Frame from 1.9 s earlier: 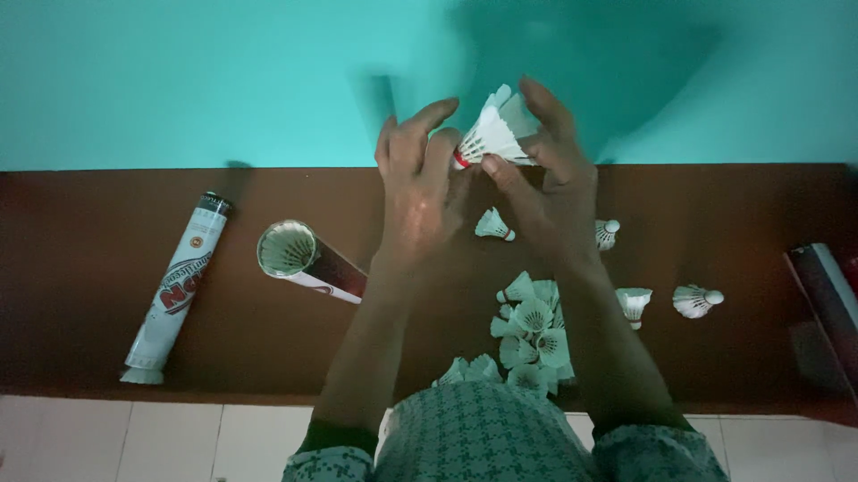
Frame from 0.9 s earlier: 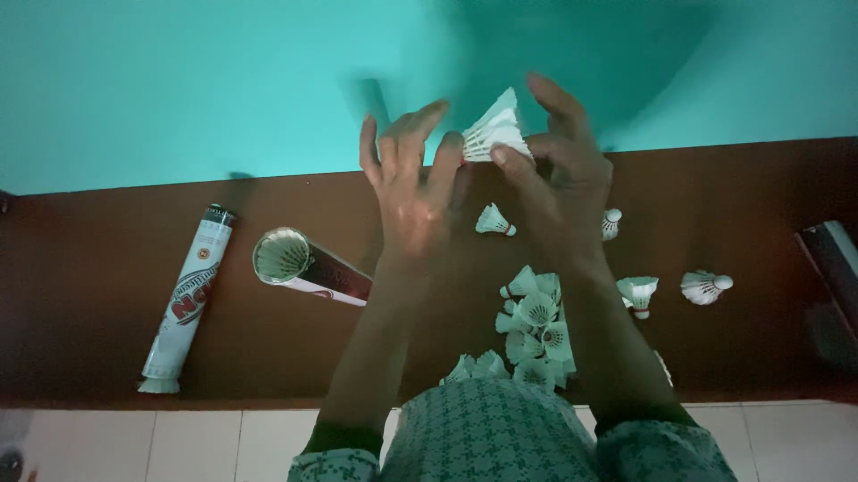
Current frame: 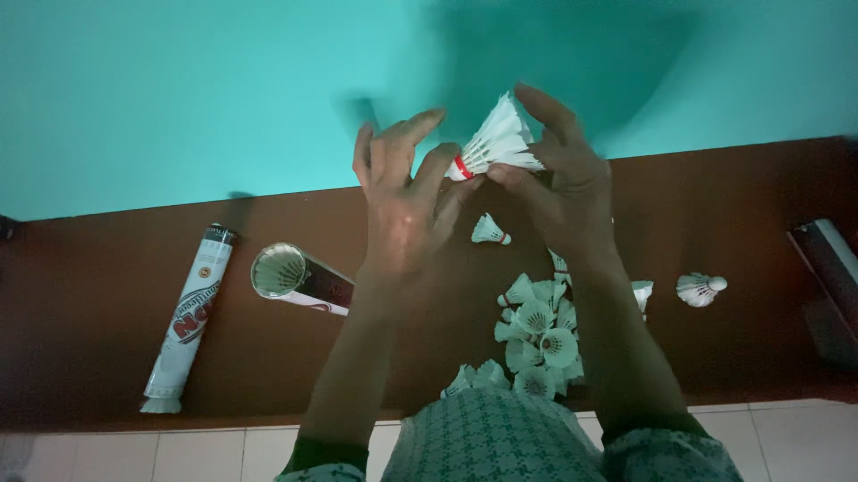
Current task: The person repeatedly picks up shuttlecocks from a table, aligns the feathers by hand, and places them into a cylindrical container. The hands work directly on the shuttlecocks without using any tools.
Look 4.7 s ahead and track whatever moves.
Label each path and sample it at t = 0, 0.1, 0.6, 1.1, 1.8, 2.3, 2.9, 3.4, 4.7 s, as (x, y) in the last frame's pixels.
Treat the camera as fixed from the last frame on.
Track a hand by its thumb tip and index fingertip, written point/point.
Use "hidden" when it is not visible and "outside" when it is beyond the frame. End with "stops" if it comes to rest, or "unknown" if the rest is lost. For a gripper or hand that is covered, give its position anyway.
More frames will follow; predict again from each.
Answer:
white feather shuttlecock with red band: (496, 142) (494, 140) (496, 144) (500, 149) (493, 136) (501, 134) (504, 142) (506, 143) (518, 137)
left hand: (478, 177)/(461, 155) (476, 176)/(458, 156) (475, 172)/(460, 157) (475, 171)/(459, 161) (455, 155)/(451, 149) (455, 153)/(455, 154) (485, 178)/(467, 157) (487, 174)/(469, 152) (479, 156)/(474, 152)
right hand: (491, 176)/(494, 148) (500, 172)/(502, 151) (486, 183)/(496, 145) (529, 181)/(531, 178) (511, 161)/(520, 158) (489, 174)/(498, 122) (512, 172)/(508, 141) (522, 178)/(529, 129) (500, 170)/(520, 110)

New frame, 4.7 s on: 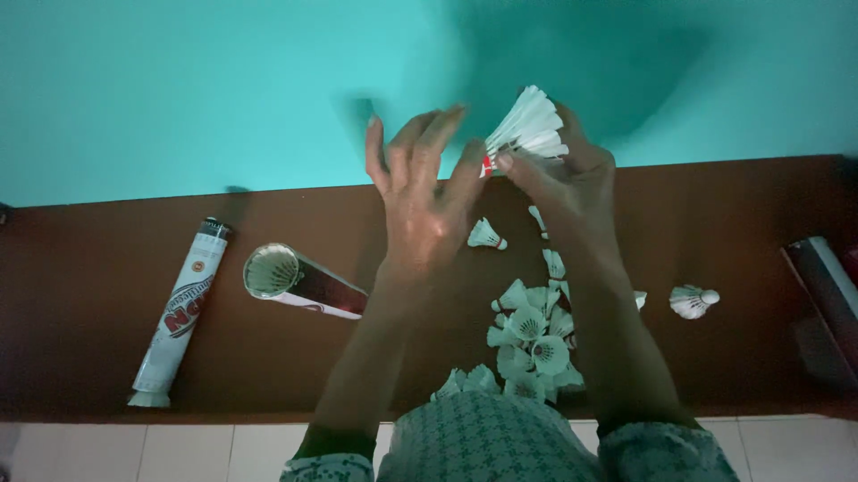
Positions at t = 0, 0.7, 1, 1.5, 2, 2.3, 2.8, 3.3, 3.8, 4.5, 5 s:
white feather shuttlecock with red band: (523, 134) (510, 138) (512, 135) (521, 136) (527, 135) (525, 134) (539, 136) (528, 132) (522, 136) (541, 133) (530, 132)
left hand: (485, 152)/(480, 147) (493, 171)/(476, 158) (496, 170)/(476, 152) (492, 163)/(481, 142) (501, 163)/(484, 148) (499, 159)/(486, 148) (515, 170)/(494, 139) (500, 168)/(485, 145) (497, 164)/(479, 143) (501, 162)/(493, 144) (493, 156)/(482, 141)
right hand: (505, 166)/(525, 108) (527, 165)/(526, 175) (545, 163)/(540, 153) (505, 164)/(522, 110) (547, 154)/(540, 159) (538, 157)/(539, 98) (525, 168)/(531, 121) (546, 161)/(548, 179) (567, 162)/(557, 164) (541, 159)/(542, 125) (587, 151)/(561, 132)

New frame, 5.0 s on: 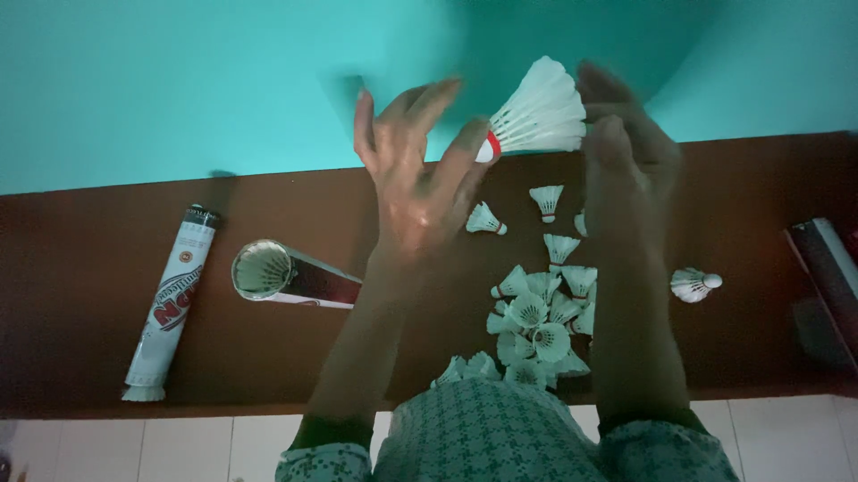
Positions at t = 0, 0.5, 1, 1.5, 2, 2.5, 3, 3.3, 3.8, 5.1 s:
white feather shuttlecock with red band: (536, 115) (551, 116) (544, 117) (560, 120) (549, 132) (532, 128) (547, 134) (550, 136) (553, 130) (536, 122)
left hand: (496, 141)/(485, 125) (497, 136)/(503, 134) (491, 133)/(499, 134) (524, 164)/(507, 128) (513, 175)/(499, 147) (501, 173)/(490, 153) (513, 177)/(498, 148) (516, 173)/(503, 151) (514, 171)/(504, 144) (496, 148)/(493, 139)
right hand: (597, 135)/(569, 114) (539, 140)/(537, 120) (589, 123)/(579, 128) (545, 151)/(541, 123) (529, 171)/(535, 122) (560, 161)/(563, 165) (525, 180)/(532, 126) (533, 172)/(532, 137) (572, 161)/(572, 162) (596, 113)/(567, 84)

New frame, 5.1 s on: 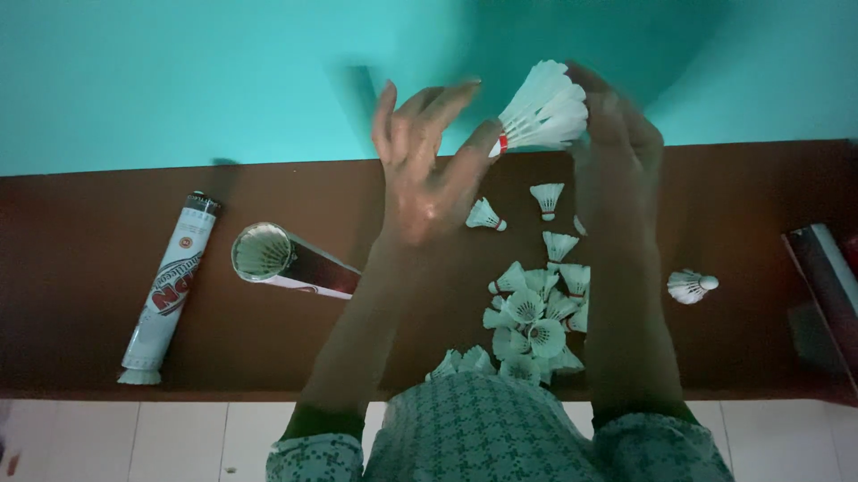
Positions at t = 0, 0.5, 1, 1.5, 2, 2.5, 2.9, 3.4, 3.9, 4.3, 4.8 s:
white feather shuttlecock with red band: (540, 111) (540, 119) (535, 126) (514, 136) (474, 162) (317, 168) (302, 213) (354, 235) (360, 239) (367, 243) (353, 226)
left hand: (500, 137)/(497, 128) (499, 140)/(502, 140) (503, 141)/(503, 144) (480, 159)/(477, 154) (446, 187)/(443, 201) (333, 191)/(336, 196) (305, 247)/(312, 255) (375, 292)/(365, 255) (370, 293)/(367, 284) (377, 284)/(376, 272) (375, 269)/(358, 232)
right hand: (600, 103)/(572, 74) (540, 125)/(533, 104) (582, 105)/(558, 82) (517, 150)/(521, 152) (481, 198)/(480, 190) (453, 208)/(454, 169) (381, 233)/(379, 211) (374, 257)/(375, 242) (359, 274)/(369, 245) (354, 277)/(386, 250) (391, 257)/(394, 240)

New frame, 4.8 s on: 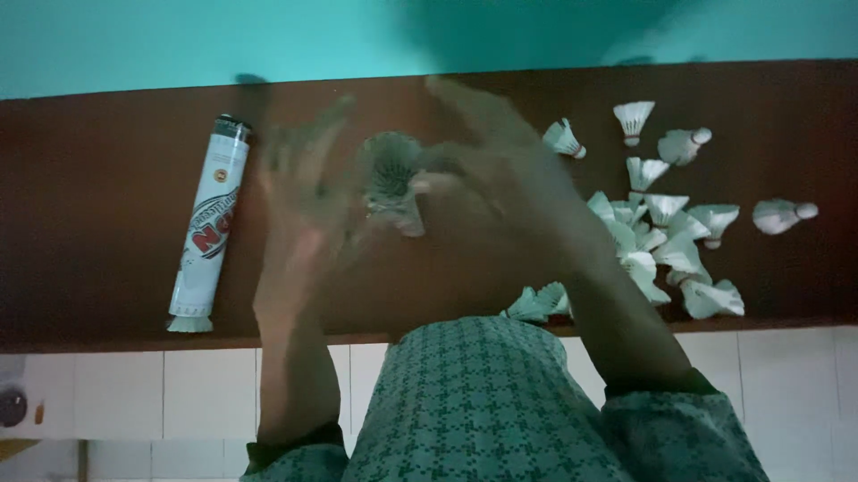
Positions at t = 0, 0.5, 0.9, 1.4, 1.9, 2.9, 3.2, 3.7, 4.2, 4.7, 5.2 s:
white feather shuttlecock with red band: (524, 307) (524, 307) (524, 307) (520, 275) (629, 51) outside outside outside outside outside outside
left hand: (405, 199)/(385, 156) (536, 252)/(541, 228) (501, 276)/(498, 270) (505, 286)/(500, 285) (575, 82)/(560, 62) (563, 62)/(549, 21) (561, 52)/(545, 2) (561, 48)/(548, 2) (582, 44)/outside (576, 63)/(571, 16) (561, 68)/(555, 19)
right hand: (424, 184)/(426, 166) (546, 211)/(586, 173) (532, 288)/(530, 261) (527, 283)/(518, 265) (591, 111)/(642, 45) (596, 63)/(627, 7) (614, 58)/outside (662, 9)/(654, 9) (587, 49)/outside (589, 65)/(608, 18) (832, 2)/(707, 3)

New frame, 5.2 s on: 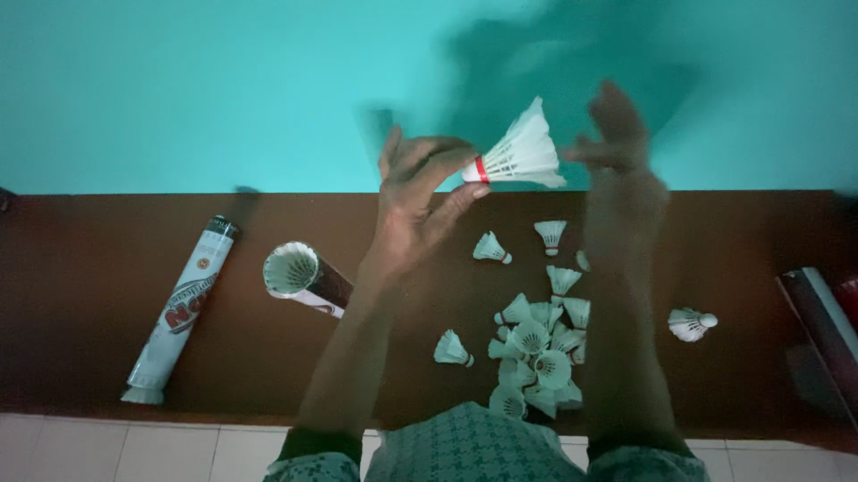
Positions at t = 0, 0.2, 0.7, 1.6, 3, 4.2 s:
white feather shuttlecock with red band: (519, 153) (503, 143) (526, 155) (522, 164) (512, 164) (524, 156)
left hand: (487, 191)/(480, 161) (477, 185)/(464, 153) (494, 188)/(483, 155) (493, 185)/(491, 158) (493, 190)/(484, 167) (491, 173)/(485, 162)
right hand: (634, 167)/(573, 160) (645, 161)/(624, 124) (500, 187)/(539, 110) (498, 193)/(495, 176) (502, 199)/(505, 188) (518, 186)/(518, 158)

